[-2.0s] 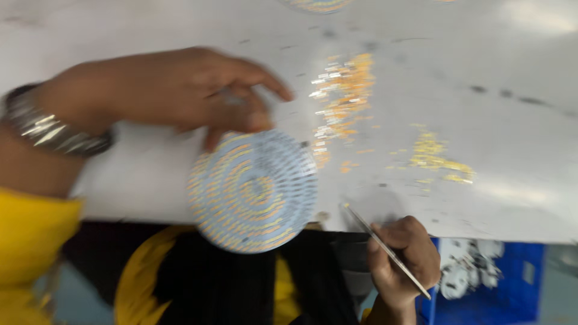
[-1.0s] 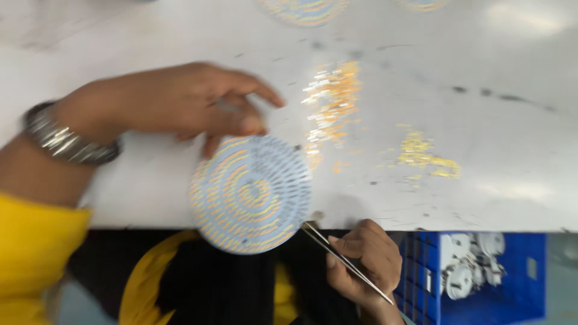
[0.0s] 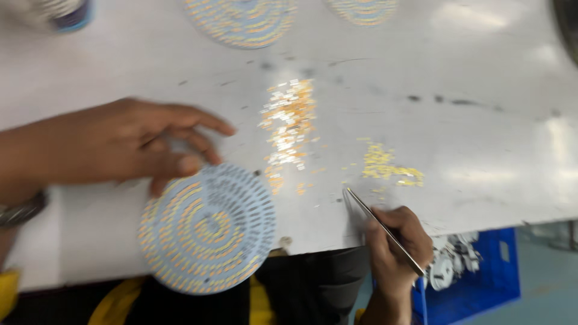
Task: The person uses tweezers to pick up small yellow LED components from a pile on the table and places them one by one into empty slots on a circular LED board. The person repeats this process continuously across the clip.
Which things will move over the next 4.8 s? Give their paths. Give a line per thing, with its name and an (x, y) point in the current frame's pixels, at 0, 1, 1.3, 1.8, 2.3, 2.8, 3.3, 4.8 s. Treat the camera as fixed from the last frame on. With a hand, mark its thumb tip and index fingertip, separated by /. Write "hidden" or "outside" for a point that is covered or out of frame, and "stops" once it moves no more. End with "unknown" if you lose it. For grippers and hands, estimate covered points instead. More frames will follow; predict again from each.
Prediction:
metal tweezers: (387, 231) (306, 284) (367, 222) (384, 212) (379, 214) (332, 259) (320, 248) (387, 202)
right hand: (372, 216)/(376, 209) (284, 271)/(292, 263) (353, 207)/(355, 203) (369, 198)/(372, 194) (364, 200)/(367, 193) (305, 247)/(314, 243) (297, 247)/(300, 233) (373, 190)/(375, 186)

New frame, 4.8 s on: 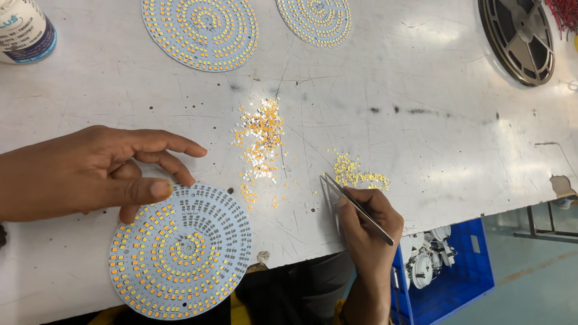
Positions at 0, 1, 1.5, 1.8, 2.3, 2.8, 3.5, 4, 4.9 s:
metal tweezers: (359, 209) (353, 223) (294, 267) (303, 259) (360, 224) (360, 223) (300, 251) (325, 242) (391, 234)
left hand: (182, 191)/(198, 154) (188, 187)/(207, 156) (179, 191)/(202, 150) (185, 190)/(207, 152) (190, 189)/(201, 150) (194, 189)/(207, 151) (181, 195)/(202, 150) (185, 192)/(208, 153) (163, 198)/(178, 154)
right hand: (345, 198)/(347, 194) (337, 210)/(338, 205) (270, 269)/(276, 256) (282, 259)/(285, 247) (345, 217)/(347, 210) (344, 216)/(347, 206) (277, 256)/(280, 243) (305, 242)/(309, 234) (378, 221)/(380, 218)

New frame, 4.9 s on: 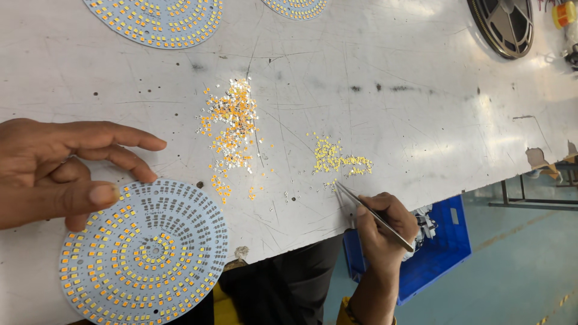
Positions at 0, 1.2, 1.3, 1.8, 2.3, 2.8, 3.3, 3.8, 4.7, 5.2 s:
metal tweezers: (375, 217) (281, 252) (284, 235) (280, 232) (346, 229) (367, 217) (366, 216) (366, 215) (287, 286) (284, 286)
left hand: (126, 195)/(142, 146) (135, 190)/(166, 145) (137, 190)/(167, 143) (134, 193)/(164, 139) (138, 186)/(170, 140) (123, 188)/(137, 143) (107, 190)/(131, 146) (130, 191)/(146, 141) (139, 188)/(167, 140) (146, 187)/(174, 142)
right hand: (362, 205)/(364, 201) (260, 252)/(265, 241) (263, 242)/(263, 228) (260, 239)/(257, 225) (327, 221)/(332, 213) (355, 208)/(355, 202) (353, 207)/(354, 200) (355, 206)/(355, 200) (261, 272)/(272, 266) (255, 279)/(267, 269)

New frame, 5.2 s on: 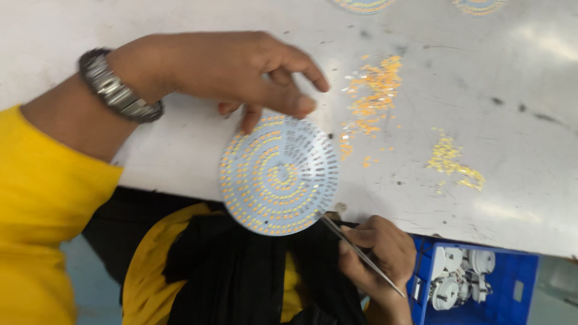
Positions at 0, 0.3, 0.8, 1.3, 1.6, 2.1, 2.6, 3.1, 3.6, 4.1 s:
metal tweezers: (363, 255) (443, 234) (456, 230) (461, 231) (460, 234) (373, 231) (382, 221) (371, 246) (420, 234) (464, 234)
left hand: (312, 116)/(324, 92) (298, 116)/(308, 87) (266, 119)/(278, 84) (265, 119)/(276, 85) (296, 117)/(304, 92) (310, 117)/(318, 87) (310, 118)/(319, 87) (310, 116)/(318, 86) (301, 116)/(307, 92) (264, 123)/(277, 88)
right hand: (338, 238)/(351, 235) (433, 217)/(434, 216) (446, 215)/(450, 210) (452, 217)/(455, 213) (447, 213)/(449, 210) (350, 223)/(358, 214) (363, 216)/(368, 206) (346, 234)/(359, 226) (402, 219)/(410, 215) (453, 218)/(456, 216)

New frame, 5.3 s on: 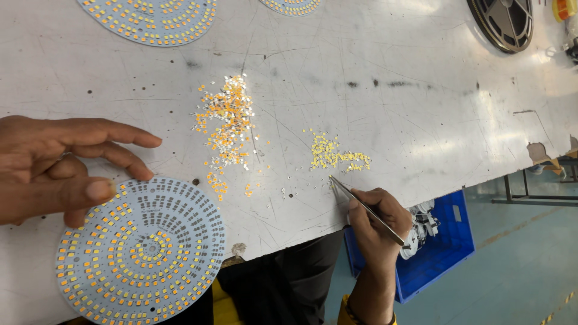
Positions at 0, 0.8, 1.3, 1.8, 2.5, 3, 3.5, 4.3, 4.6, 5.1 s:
metal tweezers: (368, 210) (292, 261) (293, 258) (379, 217) (316, 238) (287, 252) (372, 194) (349, 218) stops
left hand: (126, 190)/(141, 143) (134, 190)/(163, 140) (141, 187)/(165, 141) (136, 187)/(141, 138) (141, 184)/(163, 138) (132, 189)/(162, 143) (152, 183)/(169, 141) (152, 191)/(163, 143) (143, 197)/(153, 147) (152, 192)/(160, 143)
right hand: (356, 200)/(357, 195) (266, 257)/(274, 245) (272, 256)/(279, 243) (364, 208)/(365, 203) (296, 237)/(302, 227) (264, 254)/(270, 241) (356, 180)/(357, 175) (335, 206)/(339, 203) stops

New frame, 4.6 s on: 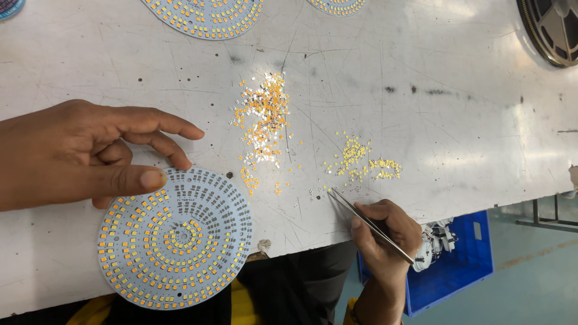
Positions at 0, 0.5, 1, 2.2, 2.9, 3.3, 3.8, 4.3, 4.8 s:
metal tweezers: (373, 226) (372, 226) (315, 248) (386, 207) (356, 246) (300, 303) (295, 302) (390, 215) (390, 215)
left hand: (176, 185)/(188, 137) (186, 181)/(195, 134) (178, 182)/(203, 134) (165, 181)/(174, 133) (174, 170)/(197, 130) (177, 175)/(201, 135) (183, 169)/(196, 129) (162, 179)/(171, 131) (158, 179)/(167, 133)
right hand: (356, 213)/(362, 208) (358, 213)/(362, 209) (292, 250)/(297, 235) (371, 200)/(375, 191) (338, 233)/(345, 228) (276, 287)/(288, 283) (279, 283)/(290, 281) (381, 201)/(381, 200) (382, 198)/(381, 196)

